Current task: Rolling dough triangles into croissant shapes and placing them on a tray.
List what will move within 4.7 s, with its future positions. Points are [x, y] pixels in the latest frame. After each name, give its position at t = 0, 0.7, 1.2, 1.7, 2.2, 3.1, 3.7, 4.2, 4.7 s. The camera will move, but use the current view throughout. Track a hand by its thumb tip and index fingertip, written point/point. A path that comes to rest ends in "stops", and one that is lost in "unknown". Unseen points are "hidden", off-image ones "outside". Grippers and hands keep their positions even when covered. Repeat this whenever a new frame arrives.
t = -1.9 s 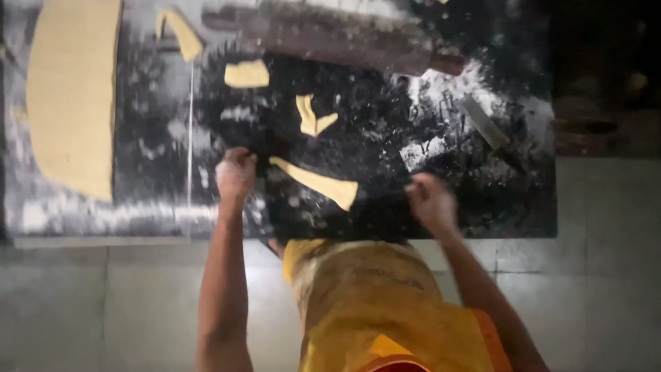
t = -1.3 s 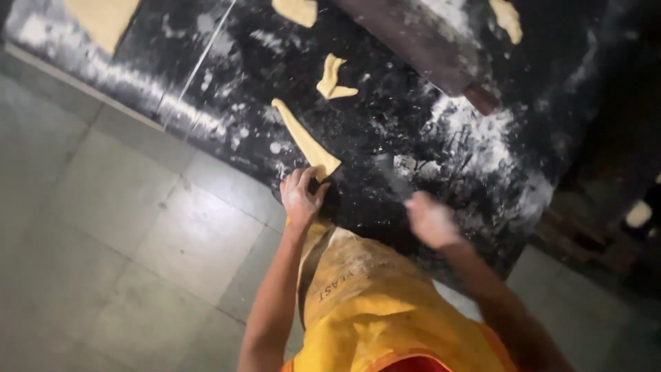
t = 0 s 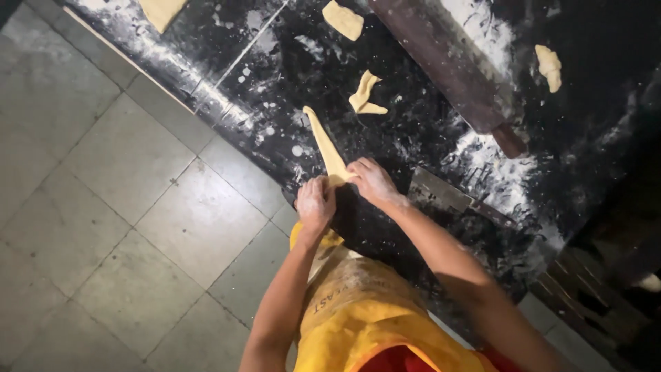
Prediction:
dough triangle: [328, 153] [344, 169] [344, 169] [344, 169] [344, 169] [327, 154] [334, 158] [333, 157] [329, 156]
knife: [456, 198] [456, 198] [483, 154] [391, 120] [431, 143] [426, 162] stops
dough scrap strip: [365, 96] [372, 90] [435, 86] [409, 101] [406, 109] stops
left hand: [330, 187]/[325, 180] [376, 84]/[355, 56] [402, 95]/[411, 81] [369, 126]/[372, 114] [335, 160]/[336, 156] [334, 189]/[333, 177] [341, 215]/[339, 189] [337, 191]/[338, 180] [332, 183]/[333, 178]
right hand: [349, 178]/[350, 171] [436, 166]/[454, 150] [462, 180]/[469, 179] [389, 152]/[393, 148] [430, 170]/[450, 144] [346, 181]/[343, 169] [352, 210]/[349, 180] [352, 183]/[346, 178] [346, 177]/[344, 174]

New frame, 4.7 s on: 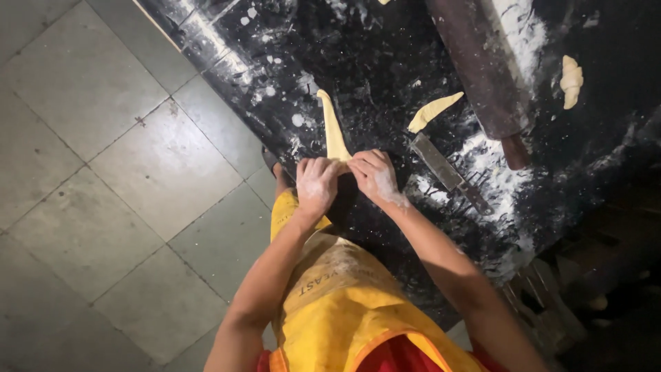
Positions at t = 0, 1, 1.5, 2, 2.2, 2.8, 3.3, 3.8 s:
dough triangle: [335, 139] [340, 137] [337, 140] [342, 159] [337, 158] [337, 148] [341, 153] [340, 147]
left hand: [336, 170]/[339, 165] [349, 190]/[338, 157] [347, 188]/[337, 158] [340, 189]/[346, 174] [339, 188]/[342, 181] [342, 198]/[337, 169] [331, 207]/[334, 178] [348, 200]/[336, 168]
right hand: [352, 166]/[351, 163] [347, 180]/[358, 147] [357, 187]/[354, 156] [324, 118]/[328, 104] [320, 99]/[327, 96] [354, 193]/[355, 165] [360, 201]/[364, 177] [352, 199]/[361, 162]

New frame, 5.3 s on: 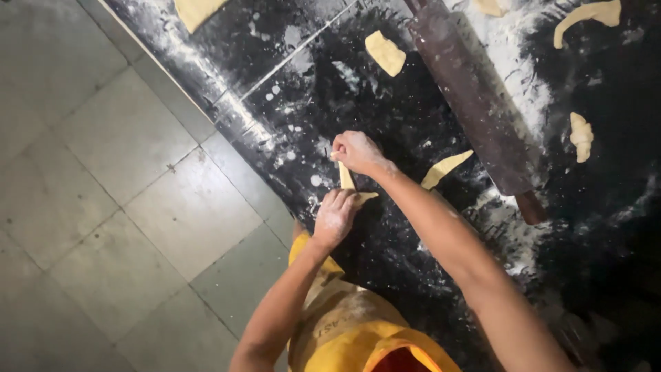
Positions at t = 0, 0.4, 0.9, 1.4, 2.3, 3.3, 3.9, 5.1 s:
dough triangle: [347, 184] [346, 183] [348, 173] [343, 169] [345, 179] [342, 165] [338, 151] [342, 147]
left hand: [352, 206]/[354, 192] [352, 204]/[349, 189] [352, 205]/[332, 173] [347, 197]/[326, 165] [345, 204]/[337, 174] [348, 190]/[329, 158] [342, 174]/[319, 141] [325, 167]/[336, 159]
right hand: [333, 153]/[337, 147] [348, 152]/[366, 116] [354, 204]/[367, 169] [348, 196]/[360, 158] [338, 138]/[343, 134] [348, 190]/[356, 156] [346, 175]/[355, 139] [358, 165]/[351, 158]

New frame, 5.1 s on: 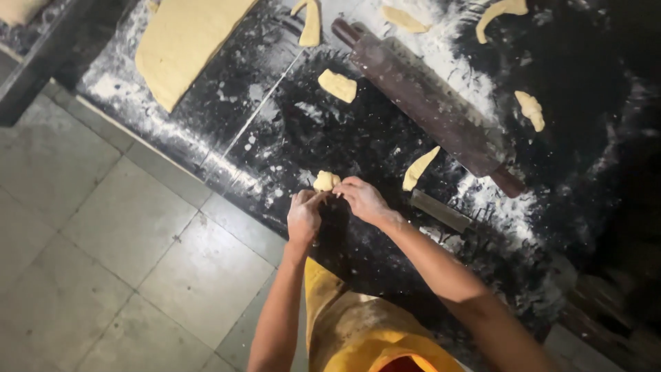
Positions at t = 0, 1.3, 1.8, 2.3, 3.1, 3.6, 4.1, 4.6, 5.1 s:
dough triangle: [325, 182] [511, 250] outside [644, 366] outside outside [622, 320] outside outside
left hand: [315, 204]/[323, 194] [462, 221]/[488, 211] outside [602, 317]/[602, 340] [599, 306]/[609, 314] [586, 316]/[625, 332] [554, 269]/[573, 286] [462, 274]/[463, 273] [386, 291]/[390, 283]
right hand: [344, 195]/[335, 190] [386, 342]/[396, 338] outside outside [585, 342]/[582, 335] outside outside outside unknown

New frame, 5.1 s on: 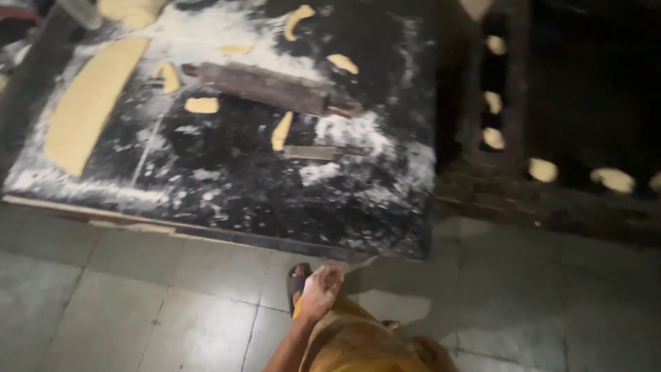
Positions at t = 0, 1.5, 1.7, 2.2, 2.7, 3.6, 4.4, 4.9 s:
dough triangle: [168, 75] [194, 50] [209, 95] [224, 93] [272, 140] [235, 117] [227, 108] [216, 86]
knife: [320, 153] [320, 153] [320, 153] [320, 153] [320, 153] [267, 138] [299, 69] [299, 69]
left hand: [338, 282]/[340, 275] [214, 74]/[215, 75] [224, 121]/[229, 121] [217, 113]/[233, 117] [232, 117]/[229, 116] [259, 146]/[248, 138] [256, 154]/[251, 147] [252, 152]/[246, 140]

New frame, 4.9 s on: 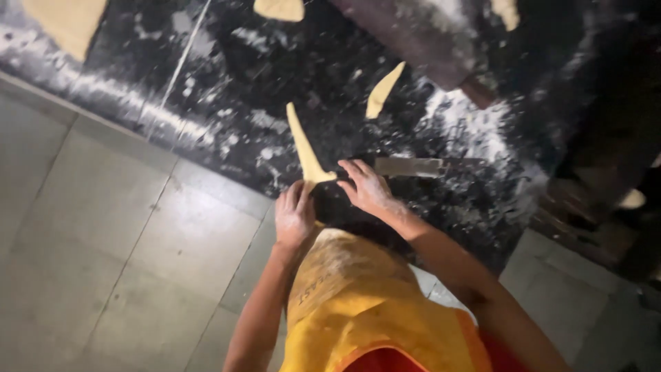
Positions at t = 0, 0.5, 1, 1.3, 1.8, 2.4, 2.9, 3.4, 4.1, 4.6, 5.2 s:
dough scrap strip: [383, 90] [368, 116] [370, 146] [406, 124] [427, 120] stops
left hand: [310, 198]/[308, 182] [357, 144]/[343, 117] [340, 156]/[346, 149] [315, 188]/[326, 171] [317, 187]/[318, 175] [310, 194]/[314, 179] [316, 182]/[319, 175] [312, 186]/[319, 175] [321, 202]/[310, 175] [320, 206]/[310, 180] [331, 206]/[311, 172]
right hand: [344, 178]/[344, 162] [372, 109]/[370, 106] [388, 136]/[386, 136] [397, 132]/[401, 111] [333, 189]/[324, 172] [335, 181]/[330, 172] [328, 185]/[325, 174] [334, 179]/[329, 169] [327, 201]/[329, 170] [336, 191]/[334, 169] [328, 202]/[330, 166]

